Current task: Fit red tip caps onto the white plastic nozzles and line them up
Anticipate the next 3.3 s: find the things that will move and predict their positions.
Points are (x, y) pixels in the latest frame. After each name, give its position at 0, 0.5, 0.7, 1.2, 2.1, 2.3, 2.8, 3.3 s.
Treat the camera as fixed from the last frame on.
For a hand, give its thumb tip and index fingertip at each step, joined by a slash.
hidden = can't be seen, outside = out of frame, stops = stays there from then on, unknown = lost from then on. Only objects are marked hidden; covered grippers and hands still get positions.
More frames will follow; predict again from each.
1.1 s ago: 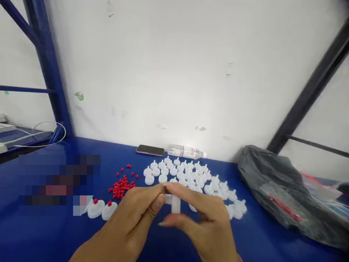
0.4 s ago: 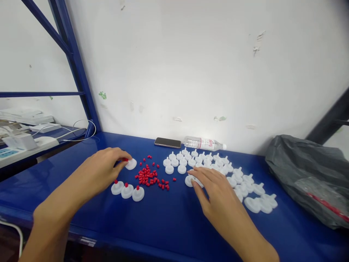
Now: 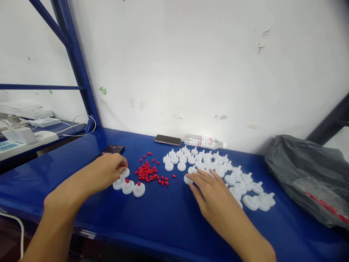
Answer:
white plastic nozzle: (189, 179) (188, 184) (187, 184) (190, 186) (192, 180) (192, 177) (198, 177) (199, 179)
red tip cap: (125, 160) (124, 167) stops
left hand: (124, 167)/(125, 175) (161, 167)/(162, 171) (172, 176)/(173, 178) (170, 182)/(174, 186) (184, 172)/(187, 172) (188, 171)/(187, 173) (190, 171)/(188, 172) (190, 177)/(183, 194)
right hand: (194, 183)/(185, 176) (192, 184)/(184, 184) (190, 190)/(182, 183) (191, 189)/(183, 181) (190, 183)/(186, 174) (190, 182)/(188, 171) (195, 179)/(194, 171) (194, 184)/(192, 169)

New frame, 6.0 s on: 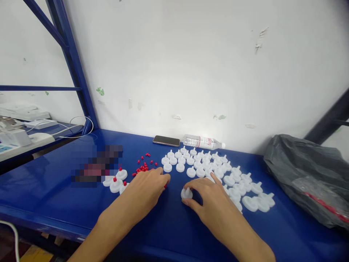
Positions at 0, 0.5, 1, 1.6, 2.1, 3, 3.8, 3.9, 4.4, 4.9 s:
white plastic nozzle: (187, 194) (187, 193) (186, 190) (186, 190) (187, 188) (187, 182) (188, 185) (188, 184) (129, 159) (126, 166)
red tip cap: hidden hidden (181, 183) hidden hidden hidden hidden hidden (124, 155) (124, 158)
left hand: (159, 184)/(164, 188) (176, 183)/(177, 186) (179, 183)/(179, 185) (181, 181)/(181, 185) (181, 179)/(187, 182) (179, 174)/(175, 188) (182, 174)/(178, 192) (182, 174)/(172, 191) (126, 156)/(129, 157) (133, 157)/(133, 161)
right hand: (187, 198)/(183, 193) (188, 195)/(184, 192) (185, 192)/(180, 186) (183, 191)/(181, 189) (184, 190)/(181, 186) (183, 188)/(183, 174) (185, 190)/(183, 175) (183, 190)/(185, 172) (196, 185)/(188, 181) (197, 178)/(190, 173)

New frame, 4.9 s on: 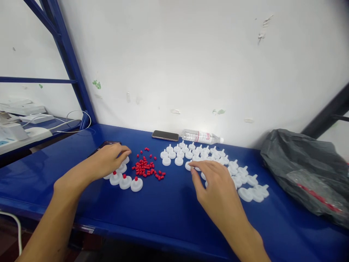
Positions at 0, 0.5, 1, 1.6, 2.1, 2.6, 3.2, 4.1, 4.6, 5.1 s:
white plastic nozzle: (189, 166) (189, 166) (182, 179) (180, 184) (181, 183) (183, 175) (187, 178) (186, 181) (185, 179) (138, 143)
red tip cap: hidden hidden hidden (170, 171) (177, 179) (173, 173) (176, 175) hidden hidden (132, 138)
left hand: (131, 151)/(132, 155) (160, 171)/(163, 174) (161, 176)/(162, 180) (169, 173)/(173, 173) (177, 181)/(182, 184) (174, 173)/(178, 170) (174, 174)/(168, 187) (159, 180)/(168, 191) (168, 181)/(170, 190) (131, 141)/(137, 140)
right hand: (195, 170)/(188, 166) (188, 178)/(186, 158) (186, 180)/(180, 159) (182, 187)/(178, 181) (181, 186)/(178, 182) (182, 181)/(181, 170) (184, 183)/(183, 171) (180, 188)/(181, 174) (185, 184)/(179, 173) (185, 178)/(178, 165)

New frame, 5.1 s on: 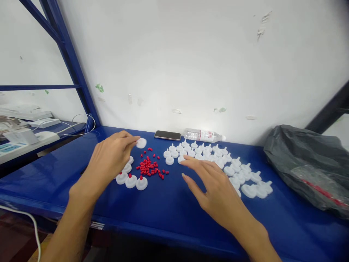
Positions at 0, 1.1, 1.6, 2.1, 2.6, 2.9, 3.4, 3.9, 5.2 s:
white plastic nozzle: (141, 143) hidden (129, 154) stops
white plastic nozzle: (182, 159) (182, 159) (182, 159) (182, 159) (182, 159) (182, 159) (187, 188) (188, 178) (191, 174)
red tip cap: (136, 139) hidden (127, 149) stops
left hand: (135, 142)/(141, 140) (142, 150)/(146, 150) (168, 172)/(168, 173) (165, 171)/(167, 174) (161, 168)/(170, 170) (161, 161)/(172, 161) (179, 167)/(184, 170) (184, 172)/(190, 173) (184, 171)/(180, 185)
right hand: (188, 175)/(181, 163) (185, 183)/(177, 176) (184, 184)/(178, 182) (185, 184)/(179, 184) (178, 193)/(183, 169) (185, 182)/(181, 158) (186, 196)/(176, 177) (188, 182)/(183, 177) (189, 181)/(183, 165)

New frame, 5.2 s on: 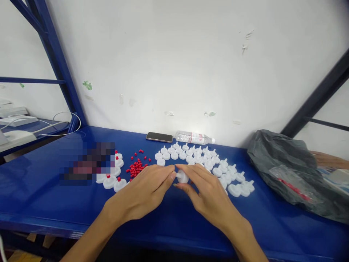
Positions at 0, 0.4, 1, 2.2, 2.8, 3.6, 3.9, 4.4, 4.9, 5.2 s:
white plastic nozzle: (182, 177) (185, 176) (185, 177) (181, 187) stops
white plastic nozzle: (161, 162) (161, 162) (161, 162) (161, 162) (176, 169) (182, 176) (182, 176) (180, 177) (175, 183) (162, 187)
red tip cap: hidden hidden hidden hidden hidden (172, 171) (172, 172) (166, 176) (159, 180) (156, 182)
left hand: (175, 174)/(171, 188) (176, 180)/(177, 190) (176, 181)/(177, 186) (150, 194)/(151, 202) (163, 164)/(168, 165) (172, 171)/(178, 172) (172, 174)/(177, 172) (170, 175)/(171, 184) (169, 173)/(163, 191) (159, 181)/(146, 196)
right hand: (180, 183)/(175, 168) (184, 181)/(176, 169) (183, 183)/(177, 171) (170, 158)/(167, 158) (175, 168)/(172, 170) (173, 183)/(176, 172) (174, 183)/(176, 174) (177, 183)/(171, 161) (169, 191)/(166, 164) (200, 164)/(191, 161)

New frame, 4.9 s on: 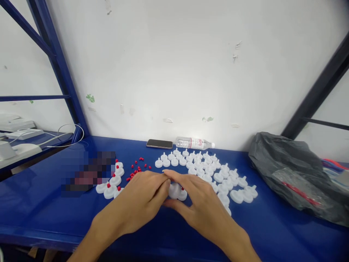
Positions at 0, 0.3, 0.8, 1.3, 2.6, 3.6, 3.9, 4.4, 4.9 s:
white plastic nozzle: (174, 191) (162, 195) (162, 202) stops
white plastic nozzle: hidden (191, 172) (192, 173) (189, 179) (189, 169) (185, 178) (185, 176) stops
red tip cap: (159, 188) (155, 190) (162, 195) (162, 195) (162, 195) hidden hidden hidden hidden
red tip cap: hidden hidden hidden hidden (148, 179) (175, 178) (175, 176) hidden hidden
left hand: (167, 181)/(161, 199) (158, 188)/(145, 204) (147, 170)/(144, 183) (146, 180)/(152, 185) (154, 180)/(154, 184) (177, 181)/(176, 182) (176, 178)/(171, 185) (173, 175)/(167, 186) (173, 173)/(174, 177)
right hand: (167, 198)/(164, 172) (197, 170)/(189, 167) (189, 167)/(192, 167) (186, 180)/(187, 178) (188, 173)/(181, 167) (180, 186)/(185, 182) (182, 187)/(178, 173) (182, 185)/(176, 171) (179, 187)/(174, 170)

